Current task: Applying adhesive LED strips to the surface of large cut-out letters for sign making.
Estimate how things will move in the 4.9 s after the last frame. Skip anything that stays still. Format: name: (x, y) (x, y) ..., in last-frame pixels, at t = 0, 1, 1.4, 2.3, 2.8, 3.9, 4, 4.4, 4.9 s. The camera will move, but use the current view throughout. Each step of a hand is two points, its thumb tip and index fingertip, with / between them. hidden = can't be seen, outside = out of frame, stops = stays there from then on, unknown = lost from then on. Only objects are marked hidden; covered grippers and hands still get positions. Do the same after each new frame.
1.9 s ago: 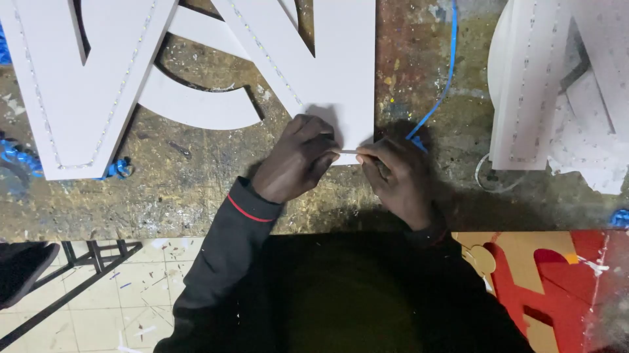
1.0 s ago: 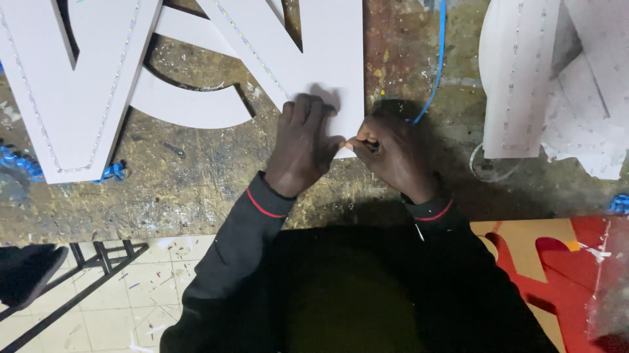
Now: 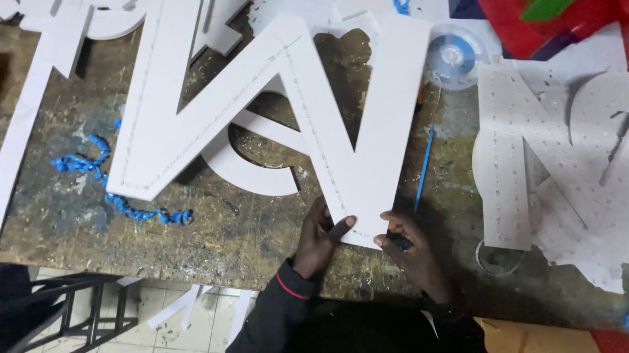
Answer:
large white cut-out letter M: (305, 93) (312, 87) (303, 82) (291, 108) (290, 116) stops
white adhesive LED strip: (364, 235) (342, 202) (352, 243) (308, 198) (309, 177) (309, 186) (309, 182) (310, 177) (308, 176)
curly blue backing tape: (401, 241) (422, 181) (398, 209) (412, 199) stops
left hand: (352, 217)/(345, 196) (273, 164)/(273, 137) (289, 157)/(276, 135) (299, 193)/(301, 192) (296, 191)/(296, 191) (295, 190)/(296, 187) (293, 191)/(296, 187) (288, 188)/(292, 185) (287, 190)/(294, 189)
right hand: (379, 241)/(381, 219) (410, 202)/(410, 196) (395, 218)/(392, 197) (306, 207)/(302, 200) (311, 168)/(307, 168) (316, 186)/(318, 181) (312, 175)/(314, 172) stops

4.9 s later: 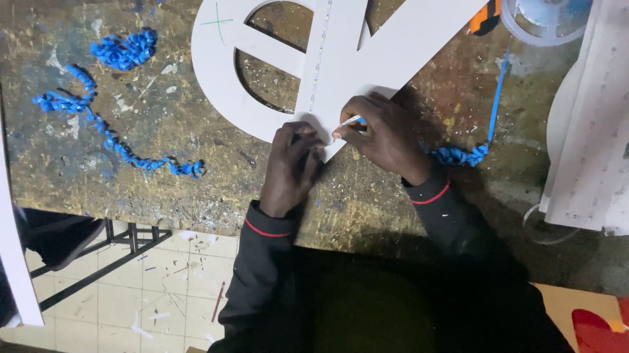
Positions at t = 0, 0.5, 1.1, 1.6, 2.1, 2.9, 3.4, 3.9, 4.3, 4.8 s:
white adhesive LED strip: (340, 128) (333, 132) (332, 142) (330, 145) (336, 144) (330, 146) (327, 141) (328, 131) (345, 116) (352, 118)
left hand: (314, 149)/(323, 147) (313, 144)/(321, 140) (315, 143)/(319, 140) (315, 143)/(319, 141) (314, 149)/(323, 148) (319, 139)/(322, 129) (320, 143)/(321, 133) (320, 140)/(320, 130) (325, 142)/(324, 132) (323, 142)/(329, 130)
right hand: (341, 133)/(343, 123) (330, 141)/(332, 124) (332, 146)/(326, 142) (328, 150)/(325, 147) (333, 144)/(330, 141) (329, 148)/(332, 143) (327, 141)/(328, 135) (332, 141)/(331, 128) (363, 95)/(358, 96) (377, 101)/(364, 88)

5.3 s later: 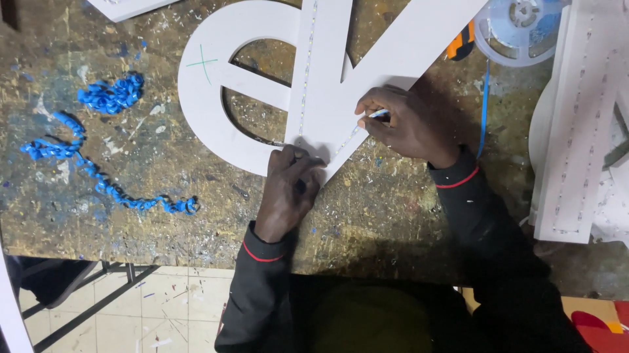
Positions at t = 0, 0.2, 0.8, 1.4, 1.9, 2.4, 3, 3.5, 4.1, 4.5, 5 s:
large white cut-out letter M: (319, 67) (319, 67) (319, 67) (320, 60) (307, 108) (272, 117) stops
white adhesive LED strip: (347, 139) (347, 140) (349, 141) (357, 156) (348, 171) (305, 182) (294, 181) (292, 181) (314, 179) (313, 172) (307, 171)
left hand: (314, 176)/(324, 167) (314, 179)/(326, 167) (329, 184)/(331, 173) (336, 192)/(306, 136) (264, 220)/(264, 170) (265, 208)/(243, 192) (269, 207)/(269, 192) (264, 202)/(267, 188) (317, 197)/(312, 177) (296, 194)/(294, 174) (289, 193)/(279, 181)
right hand: (363, 119)/(357, 111) (362, 120)/(358, 112) (363, 121)/(361, 121) (391, 133)/(387, 129) (453, 154)/(451, 150) (376, 164)/(370, 156) (327, 170)/(326, 181) (323, 171)/(322, 180) (329, 176)/(323, 182) (343, 166)/(334, 165) (343, 165)/(332, 170)

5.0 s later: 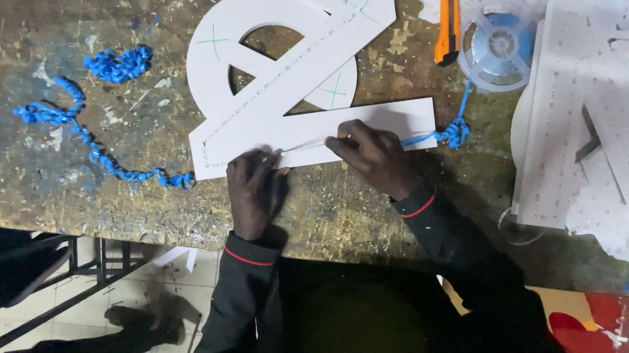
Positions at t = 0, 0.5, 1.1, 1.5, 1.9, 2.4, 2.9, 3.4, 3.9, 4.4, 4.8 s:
large white cut-out letter M: (285, 80) (285, 80) (285, 80) (285, 80) (285, 80) (285, 80) (285, 80) (285, 80) (285, 80) (223, 83) (241, 62)
white adhesive LED strip: (307, 145) (318, 147) (334, 135) (281, 140) (292, 141) (289, 142) (322, 142) (349, 141) (373, 139) (336, 135) (320, 137)
left hand: (287, 169)/(279, 154) (286, 167)/(279, 152) (256, 152)/(251, 139) (259, 156)/(238, 142) (262, 154)/(256, 139) (261, 153)/(255, 140) (326, 163)/(321, 144) (329, 162)/(330, 142) (364, 158)/(365, 141) (296, 156)/(289, 127) (312, 149)/(310, 131)
right hand: (341, 140)/(331, 144) (366, 141)/(358, 141) (497, 128)/(491, 94) (316, 150)/(309, 134) (330, 138)/(321, 141) (326, 140)/(329, 149) (349, 147)/(336, 146) (390, 142)/(377, 146) (404, 151)/(393, 150) (459, 153)/(450, 141) (342, 142)/(334, 140)

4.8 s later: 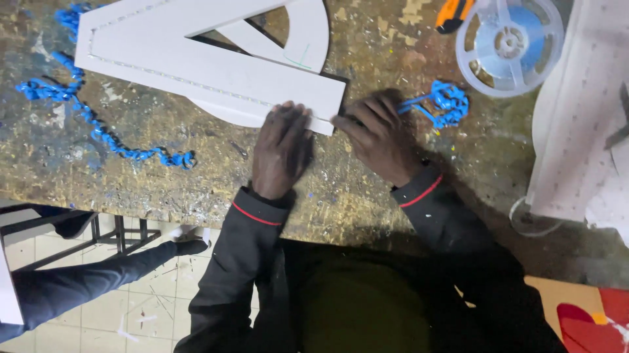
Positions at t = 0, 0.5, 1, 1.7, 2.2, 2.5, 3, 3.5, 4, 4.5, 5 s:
large white cut-out letter M: (182, 44) (182, 44) (182, 44) (197, 29) outside (332, 15) (321, 17) (338, 7) stops
white adhesive LED strip: (321, 119) (327, 120) (330, 127) (329, 138) (329, 172) (326, 160) (299, 166) (297, 154) (300, 146) (299, 144) (305, 143)
left hand: (312, 132)/(310, 111) (315, 141)/(320, 117) (332, 135)/(324, 130) (281, 148)/(272, 132) (289, 138)/(281, 117) (296, 123)/(287, 96) (292, 159)/(301, 152) (294, 153)/(300, 148) (290, 151)/(296, 147) (294, 152)/(293, 145) (294, 147)/(292, 146)
right hand: (344, 123)/(336, 121) (343, 133)/(339, 135) (335, 125)/(330, 121) (314, 108)/(324, 102) (348, 169)/(349, 170) (356, 165)/(349, 157) (309, 180)/(299, 163) (307, 162)/(296, 155) (308, 141)/(298, 132) (305, 140)/(306, 143) (313, 144)/(315, 144)

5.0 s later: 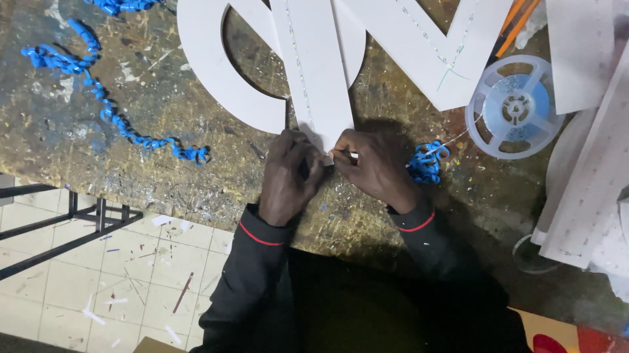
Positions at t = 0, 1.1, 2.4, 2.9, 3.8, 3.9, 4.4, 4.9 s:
clear plastic LED strip reel: (515, 107) (515, 107) (515, 107) (515, 107) (432, 145) (411, 129) (563, 49) (382, 71)
white adhesive LED strip: (329, 155) (330, 158) (403, 160) (420, 209) (367, 160) (346, 157) (447, 162) (369, 195)
curly blue backing tape: (427, 162) (427, 162) (464, 182) (438, 198) (425, 195) (401, 196) (393, 208) (401, 222)
left hand: (318, 158)/(316, 157) (328, 173)/(327, 164) (343, 161)/(339, 160) (441, 234)/(463, 187) (400, 151)/(402, 128) (382, 155)/(383, 111) (378, 214)/(414, 172) (375, 111)/(348, 92)
right hand: (337, 158)/(340, 158) (342, 154)/(346, 152) (460, 176)/(458, 164) (433, 213)/(433, 182) (505, 189)/(571, 137) (457, 163)/(485, 110) (583, 110)/(590, 100) (386, 157)/(392, 132)

